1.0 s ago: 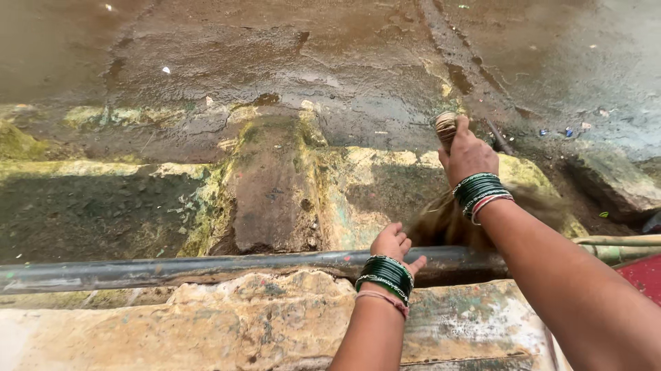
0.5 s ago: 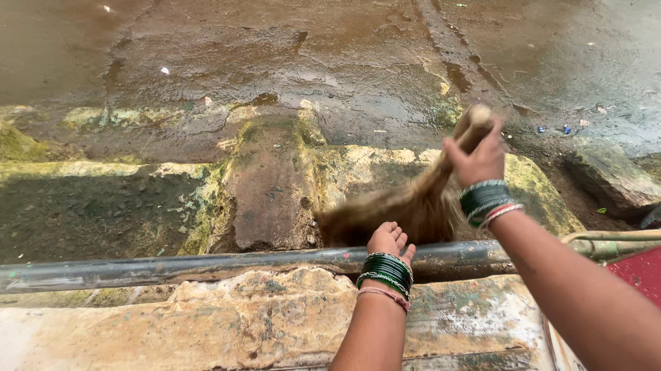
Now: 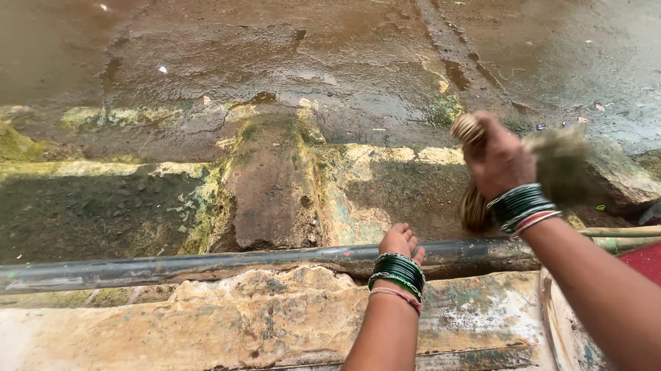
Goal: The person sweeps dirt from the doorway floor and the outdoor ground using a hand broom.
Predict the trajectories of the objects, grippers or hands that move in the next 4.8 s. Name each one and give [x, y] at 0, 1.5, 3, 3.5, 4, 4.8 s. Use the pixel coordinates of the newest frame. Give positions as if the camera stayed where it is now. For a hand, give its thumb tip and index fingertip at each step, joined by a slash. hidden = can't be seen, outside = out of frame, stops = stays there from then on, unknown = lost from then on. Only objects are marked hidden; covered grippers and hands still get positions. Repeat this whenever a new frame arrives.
straw hand broom: [485, 180] [537, 191] [468, 220] [429, 170] [475, 206] [447, 210]
left hand: [401, 224]/[404, 225] [420, 235]/[424, 235] [431, 233]/[432, 236] [405, 222]/[401, 219] [402, 226]/[403, 227] [419, 230]/[416, 225]
right hand: [464, 141]/[471, 117] [509, 187]/[514, 162] [503, 253]/[504, 234] [475, 204]/[470, 212] [498, 232]/[499, 239] [480, 230]/[475, 234]

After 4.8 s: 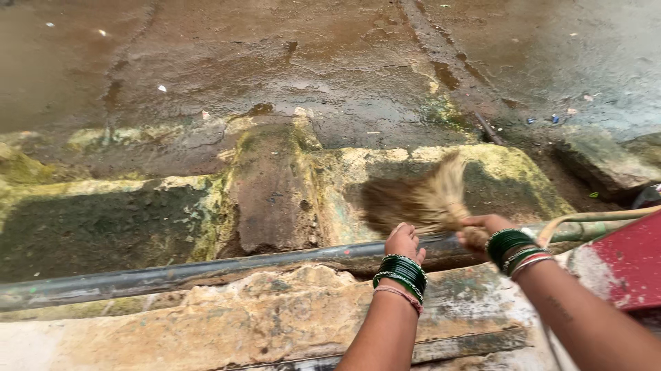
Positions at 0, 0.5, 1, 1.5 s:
straw hand broom: [434, 204] [438, 175] [475, 157] [412, 200]
left hand: [409, 224]/[407, 220] [403, 225]/[402, 221] [475, 184]/[459, 186] [470, 215]/[427, 218]
right hand: [466, 220]/[462, 225] [455, 220]/[460, 201] [473, 193]/[472, 192] [466, 214]/[458, 218]

